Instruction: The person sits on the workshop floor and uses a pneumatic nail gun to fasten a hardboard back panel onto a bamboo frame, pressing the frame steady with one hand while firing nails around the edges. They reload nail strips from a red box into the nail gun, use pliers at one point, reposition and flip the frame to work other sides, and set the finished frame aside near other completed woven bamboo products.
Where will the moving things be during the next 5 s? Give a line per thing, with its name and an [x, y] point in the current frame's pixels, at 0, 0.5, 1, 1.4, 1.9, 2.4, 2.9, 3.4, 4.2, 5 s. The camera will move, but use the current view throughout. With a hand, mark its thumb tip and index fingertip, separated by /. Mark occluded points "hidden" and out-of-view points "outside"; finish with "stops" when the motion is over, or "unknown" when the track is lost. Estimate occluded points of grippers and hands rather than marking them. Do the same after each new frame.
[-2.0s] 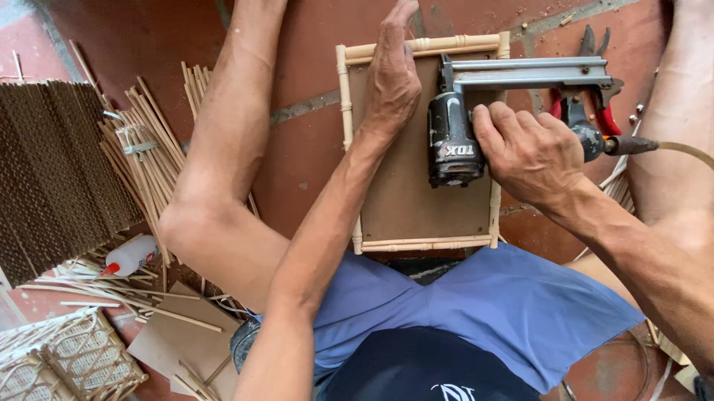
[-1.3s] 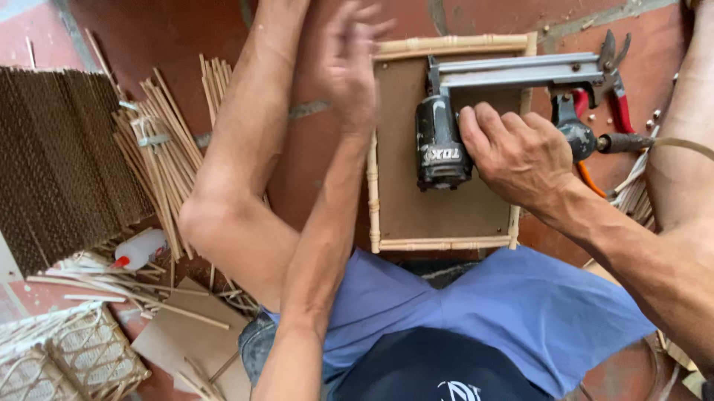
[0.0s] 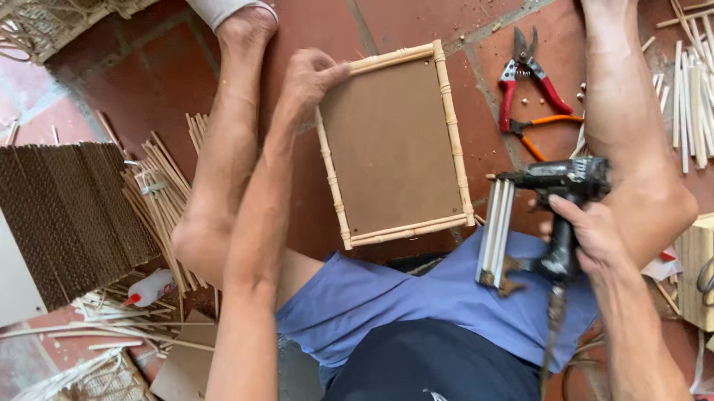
black pneumatic nail gun: [547, 219] [522, 190] [514, 179] [512, 191] [490, 193] stops
bamboo frame with hardboard panel: [393, 145] [389, 112] [382, 124] [382, 124] [374, 133] [382, 128] [368, 142] [362, 145] stops
red-handled pruning shears: [527, 76] [527, 76] [527, 76] [527, 76] [527, 76] [527, 76] [527, 76] [519, 69] [460, 105] [509, 69]
thin rattan strip: hidden hidden hidden hidden hidden [358, 71] [354, 87] [349, 89] stops
left hand: [347, 65]/[334, 71] [336, 104]/[341, 82] [247, 52]/[241, 28] [201, 146]/[189, 144] [137, 69]/[136, 78] [385, 63]/[383, 53] [374, 79]/[382, 69] [372, 80]/[381, 68] [378, 75]/[387, 64] [369, 86]/[384, 71]
right hand: [552, 202]/[548, 201] [539, 179]/[534, 180] [524, 172]/[542, 153] [524, 177]/[541, 163] [453, 159]/[458, 144] [465, 108]/[466, 101] [446, 53]/[441, 46] [472, 102]/[536, 47] [457, 134]/[471, 140] [503, 86]/[524, 63]

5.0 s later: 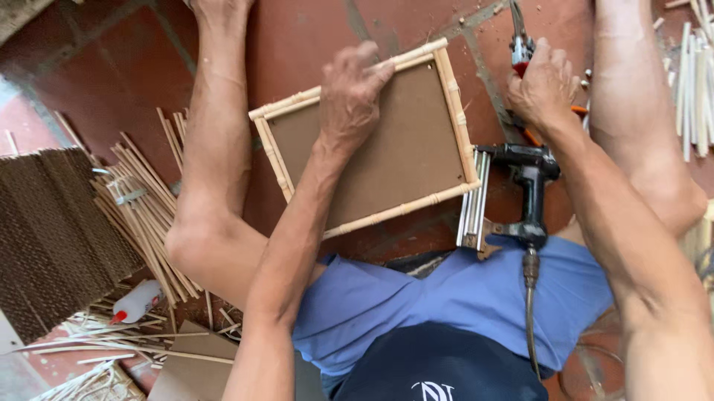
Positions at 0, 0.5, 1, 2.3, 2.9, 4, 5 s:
black pneumatic nail gun: [515, 198] [515, 198] [512, 197] [475, 95] [425, 104] [346, 130] [487, 216]
bamboo frame with hardboard panel: [366, 143] [362, 154] [363, 143] [371, 143] [380, 138] [401, 125] [387, 131]
red-handled pruning shears: [522, 56] [503, 61] stops
thin rattan strip: [348, 89] [349, 99] [347, 93] [351, 88] [353, 79] [369, 69] [362, 72]
left hand: [373, 80]/[390, 64] [369, 93]/[394, 72] [373, 86]/[394, 68] [377, 71]/[386, 52] [332, 55]/[316, 29] [294, 87]/[289, 88] [317, 87]/[307, 83]
right hand: [515, 73]/[537, 48] [417, 76]/[422, 61] [515, 189]/[526, 205] [470, 132]/[453, 98] [429, 137]/[410, 109] [372, 150]/[348, 126] [497, 233]/[500, 194]

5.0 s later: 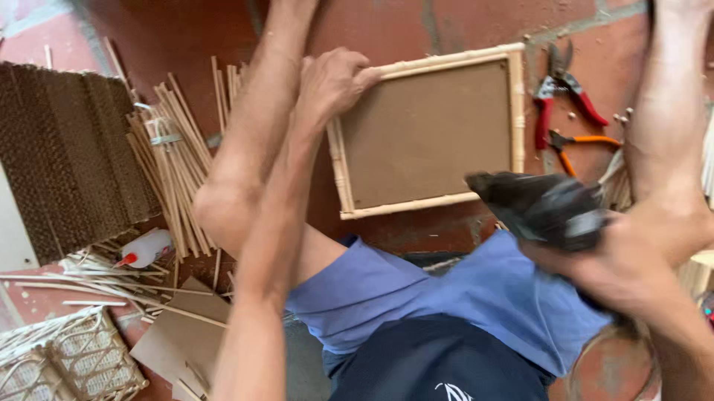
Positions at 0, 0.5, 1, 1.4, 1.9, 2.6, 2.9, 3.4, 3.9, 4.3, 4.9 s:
black pneumatic nail gun: [549, 223] [564, 225] [535, 208] [536, 215] stops
bamboo frame with hardboard panel: [426, 131] [409, 93] [428, 121] [428, 121] [409, 132] [417, 132] [403, 142] [396, 144] [401, 142] [403, 145] [407, 138]
red-handled pruning shears: [560, 91] [560, 91] [560, 91] [560, 91] [560, 91] [560, 91] [560, 91] [560, 91] [542, 108] [515, 111] [575, 84]
thin rattan strip: [422, 69] [360, 144] [445, 181] [445, 181] [418, 194] [425, 197] [416, 206] [412, 212] [416, 206] stops
thin rattan strip: hidden hidden hidden [193, 85] [417, 63] [401, 75] [398, 80] [393, 85] [394, 83] [398, 83] [394, 79]
left hand: [376, 74]/[364, 68] [393, 178]/[379, 168] [213, 103]/[206, 98] [197, 89]/[198, 87] [442, 59]/[432, 56] [413, 69]/[411, 73] [408, 73]/[419, 69] [407, 81]/[413, 75] [410, 80]/[419, 70] [415, 73]/[422, 70] [406, 77]/[414, 68]
right hand: [533, 244]/[542, 209] [562, 203]/[555, 192] [537, 183]/[527, 188] [565, 169]/[579, 164] [502, 146]/[505, 140] [503, 141]/[500, 136] [512, 75]/[507, 66] [517, 112]/[583, 70] [543, 139]/[534, 132] [506, 132]/[509, 135] [564, 103]/[582, 86]

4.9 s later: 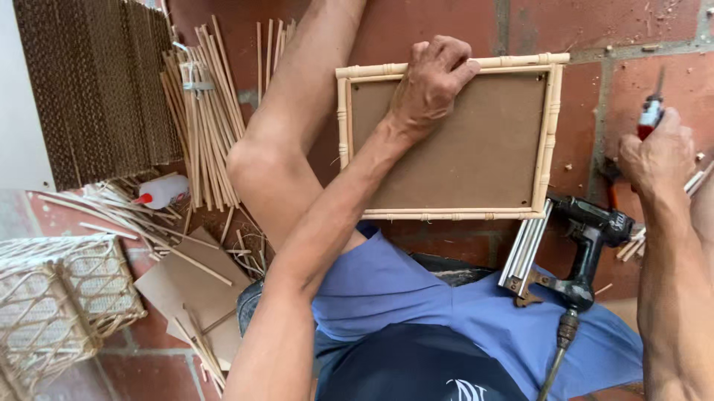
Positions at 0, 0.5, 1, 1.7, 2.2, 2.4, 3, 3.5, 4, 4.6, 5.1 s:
black pneumatic nail gun: [567, 251] [567, 251] [567, 251] [680, 202] [610, 145] [611, 143] [580, 140] [540, 134] [488, 130] [443, 130] [424, 136]
bamboo frame with hardboard panel: [446, 139] [432, 148] [440, 141] [436, 140] [438, 142] [439, 143] [444, 142] [449, 139] [462, 137] [468, 137] [470, 136]
red-handled pruning shears: [652, 117] [616, 124] stops
thin rattan strip: [443, 211] [433, 220] [438, 216] [437, 217] [440, 216] [441, 216] [440, 215] [446, 213] [459, 210] stops
thin rattan strip: [448, 74] [441, 83] [446, 80] [447, 80] [448, 79] [446, 79] [451, 76] [450, 73] [458, 71] stops
left hand: [462, 75]/[474, 66] [457, 79]/[478, 70] [466, 82]/[491, 72] [467, 80]/[488, 71] [466, 81]/[492, 70] [470, 78]/[491, 71] [462, 68]/[480, 63] [427, 76]/[445, 67] [380, 66]/[378, 68] [380, 64]/[383, 62] [367, 64]/[369, 52]
right hand: [630, 135]/[658, 119] [548, 70]/[546, 59] [626, 137]/[617, 137] [651, 229]/[689, 203] [571, 168]/[574, 129] [568, 162]/[572, 127] [543, 163]/[541, 128] [513, 162]/[505, 124] [476, 156]/[463, 125] [439, 151]/[426, 121] [421, 153]/[407, 120]

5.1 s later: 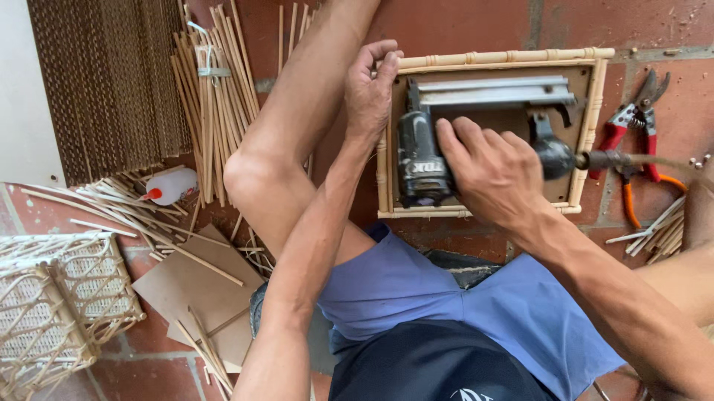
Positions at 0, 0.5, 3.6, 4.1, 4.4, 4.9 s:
black pneumatic nail gun: [485, 136] [640, 267] [554, 269] stops
bamboo frame with hardboard panel: [491, 134] [475, 130] hidden hidden hidden hidden
left hand: [394, 56]/[395, 45] [375, 49]/[377, 38] outside [494, 127]/[492, 116] [431, 105]/[427, 107] [440, 108]/[438, 106]
right hand: [460, 151]/[448, 118] [655, 244]/[641, 233] unknown

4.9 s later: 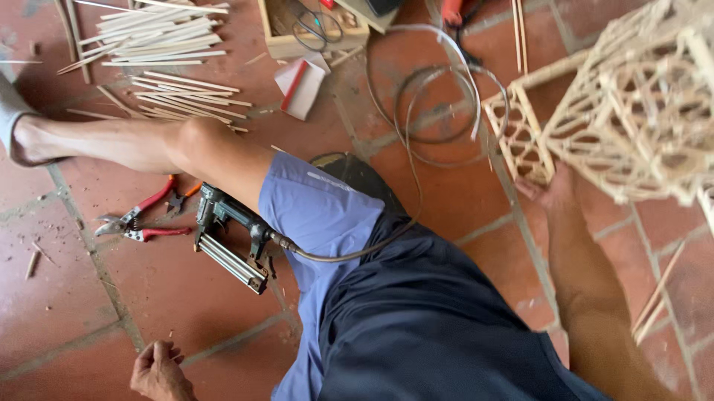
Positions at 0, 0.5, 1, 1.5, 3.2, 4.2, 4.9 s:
stack of open bamboo lattice frames: [619, 111] [524, 125] outside outside outside hidden hidden
left hand: [158, 338]/[160, 337] [164, 321]/[167, 319] [178, 321]/[179, 319] [195, 337]/[197, 337] [164, 327]/[166, 325] outside outside
right hand: [553, 148]/[541, 149] [374, 106]/[363, 92] outside outside unknown

